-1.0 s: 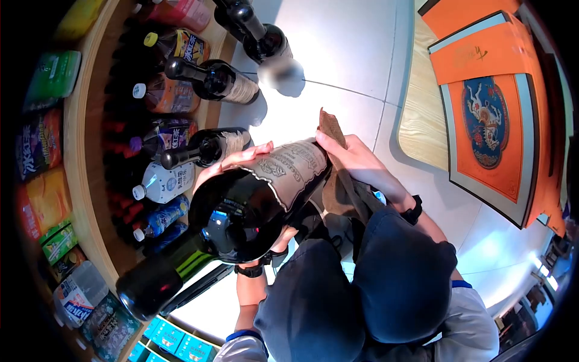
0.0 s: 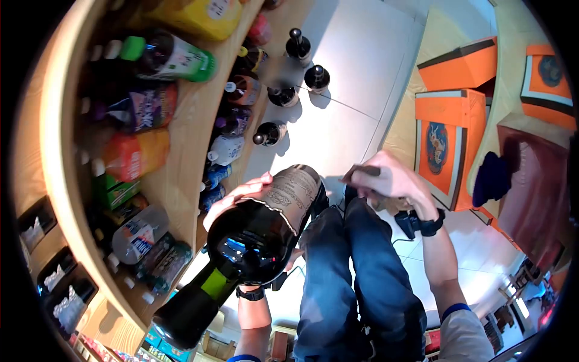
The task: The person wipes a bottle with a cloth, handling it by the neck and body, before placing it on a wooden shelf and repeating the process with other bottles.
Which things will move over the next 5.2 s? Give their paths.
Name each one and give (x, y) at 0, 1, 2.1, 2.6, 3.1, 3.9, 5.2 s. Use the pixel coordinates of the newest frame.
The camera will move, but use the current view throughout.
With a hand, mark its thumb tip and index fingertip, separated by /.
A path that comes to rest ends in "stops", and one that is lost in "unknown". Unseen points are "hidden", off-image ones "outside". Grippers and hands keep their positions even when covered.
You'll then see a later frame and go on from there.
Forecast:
brown cloth: (362, 176) hidden hidden hidden hidden (30, 161) (28, 188)

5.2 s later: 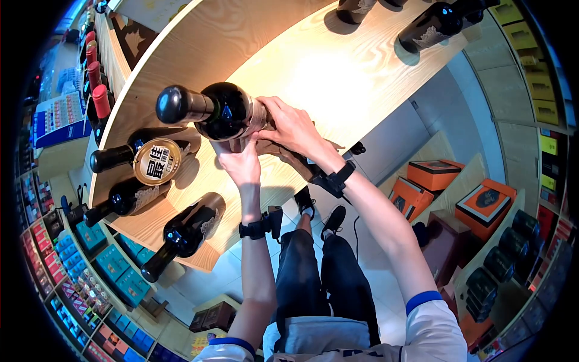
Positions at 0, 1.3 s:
large dark wine bottle: (223, 111) (214, 80)
brown cloth: (288, 156) (265, 161)
left hand: (255, 127)/(226, 120) (233, 115)/(221, 105)
right hand: (256, 133)/(260, 97) (245, 111)/(269, 87)

